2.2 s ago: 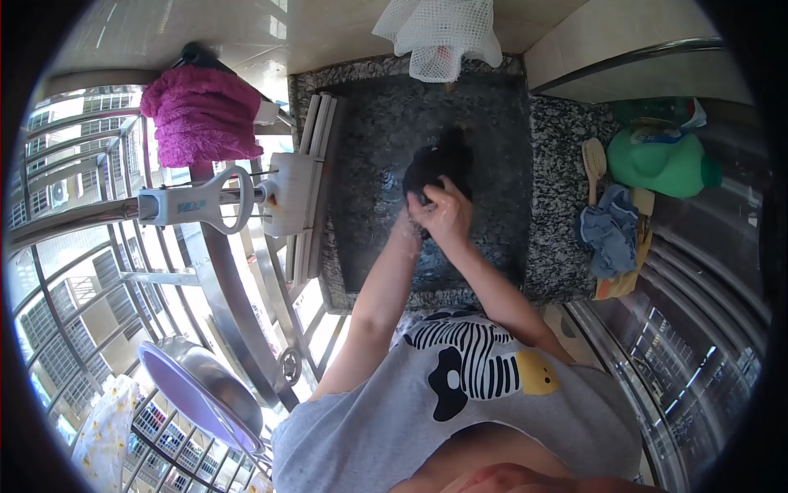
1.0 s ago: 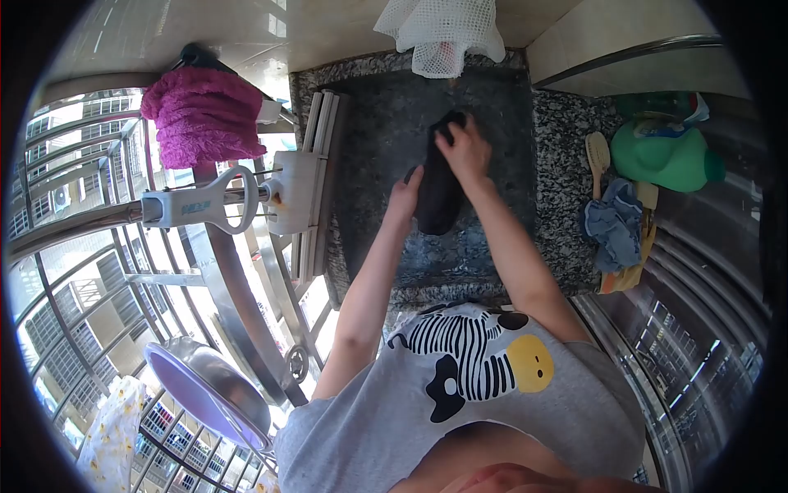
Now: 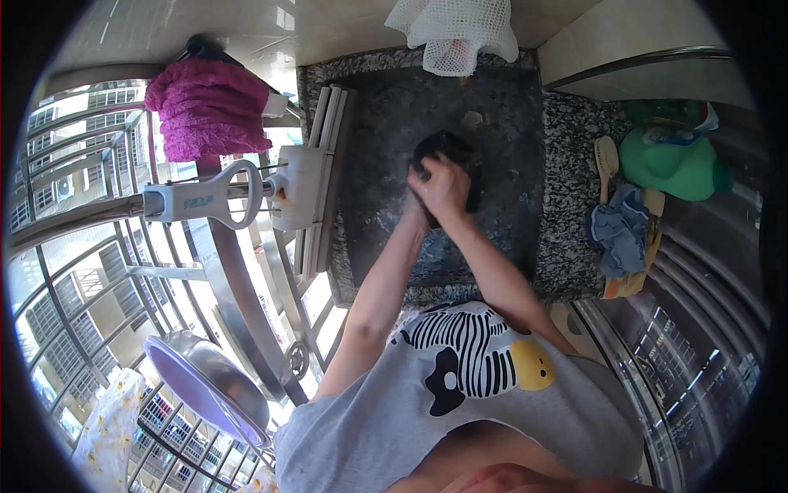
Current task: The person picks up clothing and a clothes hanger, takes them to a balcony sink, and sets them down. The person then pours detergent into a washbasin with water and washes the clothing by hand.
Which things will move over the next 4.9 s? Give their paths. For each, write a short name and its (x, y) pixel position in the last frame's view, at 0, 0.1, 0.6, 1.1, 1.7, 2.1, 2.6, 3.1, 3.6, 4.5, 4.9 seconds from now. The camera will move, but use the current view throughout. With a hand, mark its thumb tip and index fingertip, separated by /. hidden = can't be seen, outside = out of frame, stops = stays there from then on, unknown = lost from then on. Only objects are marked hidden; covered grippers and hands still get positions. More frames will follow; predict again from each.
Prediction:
black garment: (446, 163) (445, 180) (431, 170) (465, 186) (509, 216) (511, 216) (546, 216) (671, 283) (641, 287) (609, 257) (609, 257)
purple plastic washbasin: (199, 394) (199, 394) (199, 394) (199, 394) (203, 404) (200, 412) (222, 408) (479, 298) (573, 215) (582, 232) (579, 235)
white clothes hanger: (234, 423) (234, 423) (234, 423) (234, 423) (229, 426) (188, 445) outside (458, 337) (535, 257) (517, 249) (414, 224)
left hand: (414, 166)/(433, 160) (432, 166)/(435, 164) (382, 249)/(379, 218) (218, 413)/(199, 412) (269, 433)/(235, 418) (220, 463)/(211, 461) outside (474, 371)/(482, 368) (528, 296)/(539, 293) (506, 287)/(511, 284) (421, 230)/(437, 216)
right hand: (411, 168)/(424, 166) (438, 145)/(449, 147) (442, 206)/(428, 169) (490, 179)/(474, 150) (529, 207)/(512, 169) (531, 208)/(514, 169) (568, 215)/(548, 163) (685, 308)/(687, 203) (638, 298)/(652, 257) (647, 226)/(647, 208) (670, 173)/(672, 166)

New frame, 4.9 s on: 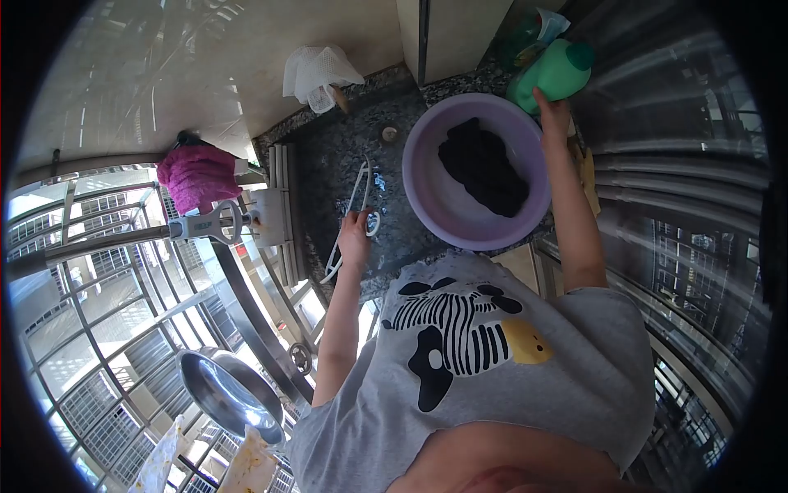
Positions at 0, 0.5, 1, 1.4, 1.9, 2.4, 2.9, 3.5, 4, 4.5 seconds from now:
white clothes hanger: (353, 219) (379, 190) stops
green detergent bottle: (549, 75) (573, 77) (576, 157) (578, 196) (588, 200) (586, 195) (591, 187) stops
dark green bottle cap: (581, 54) (581, 54) (581, 54) (531, 131) (490, 203) (494, 209) (499, 227) stops
left hand: (361, 223)/(369, 209) (371, 176)/(384, 152) (510, 88)/(529, 54) (536, 140)/(526, 117) (494, 207)/(489, 186) (494, 218)/(495, 197) (497, 232)/(496, 211) stops
right hand: (534, 87)/(543, 82) (589, 80)/(586, 79) (605, 161)/(602, 159) (599, 206)/(596, 192) (592, 202)/(603, 193) (585, 195)/(598, 184) (582, 184)/(594, 169) (581, 189)/(595, 178) stops

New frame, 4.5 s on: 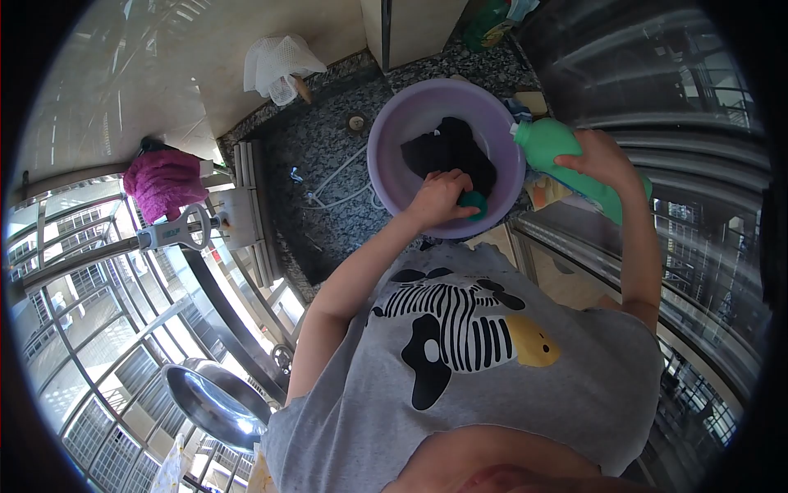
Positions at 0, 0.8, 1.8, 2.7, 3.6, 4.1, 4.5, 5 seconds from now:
black garment: (449, 153) (448, 154) (444, 155) (443, 156) (442, 156) (461, 165) stops
green detergent bottle: (570, 165) (571, 165) (571, 159) (571, 158) (569, 153) (568, 172) (564, 175) (577, 82)
dark green bottle cap: (473, 205) (472, 207) (467, 210) (466, 211) (465, 210) (474, 119) (521, 122) (552, 33)
left hand: (472, 214)/(464, 191) (470, 214)/(464, 191) (465, 216)/(459, 195) (464, 217)/(457, 195) (463, 216)/(456, 195) (463, 120)/(454, 113) (520, 130)/(516, 100) (379, 168)/(349, 149)
right hand: (561, 162)/(574, 154) (561, 163)/(572, 151) (556, 161)/(570, 151) (554, 160)/(570, 150) (556, 153)/(572, 145) (569, 167)/(576, 165) (581, 177)/(580, 168) (645, 99)/(616, 98)

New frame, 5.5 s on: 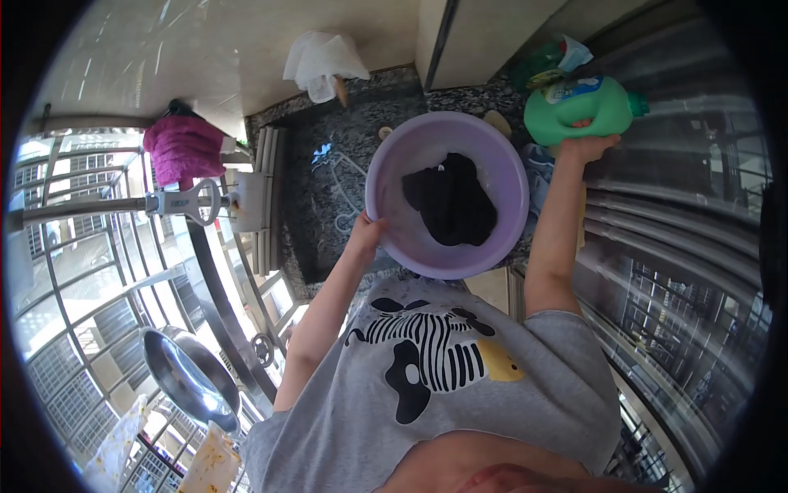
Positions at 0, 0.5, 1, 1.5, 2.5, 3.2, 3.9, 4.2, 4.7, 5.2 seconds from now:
black garment: (449, 200) (449, 200) (449, 200) (449, 200) (448, 189) (472, 186) (470, 191) (467, 186) (474, 208) (478, 201)
purple plastic washbasin: (447, 195) (339, 201) (335, 188) (360, 179) (455, 196) (469, 195) stops
green detergent bottle: (580, 111) (557, 108) stops
left hand: (388, 225)/(390, 210) (303, 243)/(293, 220) (300, 217)/(287, 197) (323, 205)/(317, 190) (403, 242)/(403, 228) (431, 244)/(425, 232) (469, 224)/(461, 170) (470, 215)/(467, 188) (466, 210)/(461, 170) (466, 216)/(459, 181)
right hand: (620, 139)/(597, 116) (576, 139)/(562, 125) (388, 207)/(404, 188) (413, 203)/(426, 180) (440, 205)/(445, 168) (498, 181)/(493, 179) (475, 187)/(486, 177) (455, 189)/(465, 187) (471, 216)/(482, 201) (472, 184)/(481, 166)

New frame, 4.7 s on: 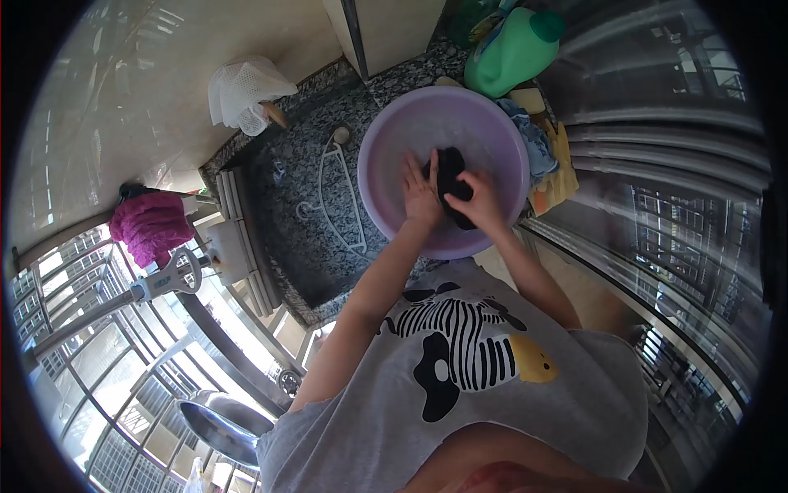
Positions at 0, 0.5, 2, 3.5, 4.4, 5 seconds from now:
black garment: (452, 185) (453, 184) (482, 166) (477, 187) (474, 187) (475, 175)
left hand: (444, 190)/(426, 150) (446, 195)/(428, 161) (454, 178)/(440, 166) (452, 199)/(415, 173) (451, 178)/(431, 152) (450, 180)/(436, 166)
right hand: (450, 195)/(457, 176) (442, 161)/(445, 139) (432, 153)/(437, 142) (440, 149)/(447, 136) (457, 191)/(464, 184) (431, 153)/(439, 140)

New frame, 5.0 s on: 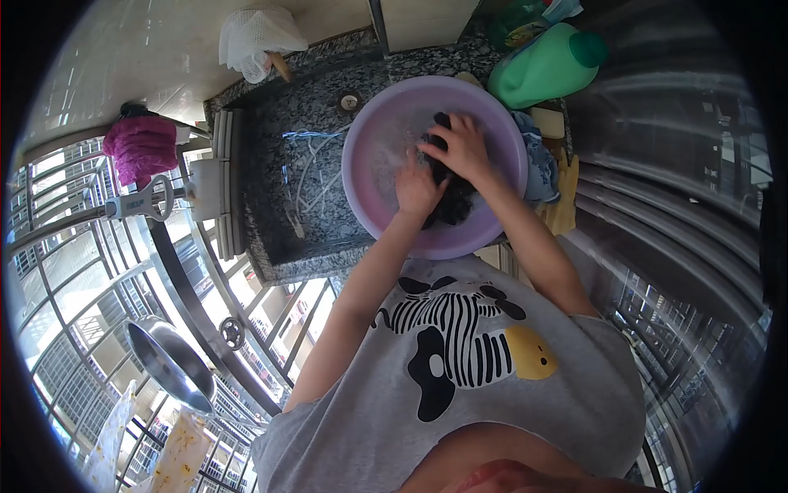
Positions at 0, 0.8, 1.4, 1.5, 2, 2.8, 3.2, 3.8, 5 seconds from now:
black garment: (448, 179) (426, 169) (436, 184) (440, 178) (421, 172) (427, 168) (440, 194) (430, 179) (420, 177)
left hand: (441, 179)/(432, 160) (402, 163)/(404, 161) (424, 173)/(429, 176) (418, 181)/(411, 175) (396, 135)/(425, 138) (410, 153)/(403, 142) (426, 154)/(432, 159) (393, 143)/(401, 131) (390, 132)/(411, 129)
right hand: (428, 145)/(439, 134) (445, 141)/(458, 120) (431, 133)/(440, 125) (455, 141)/(462, 123) (388, 174)/(400, 157) (435, 147)/(440, 134) (429, 147)/(441, 144) (412, 154)/(416, 141) (407, 167)/(412, 149)

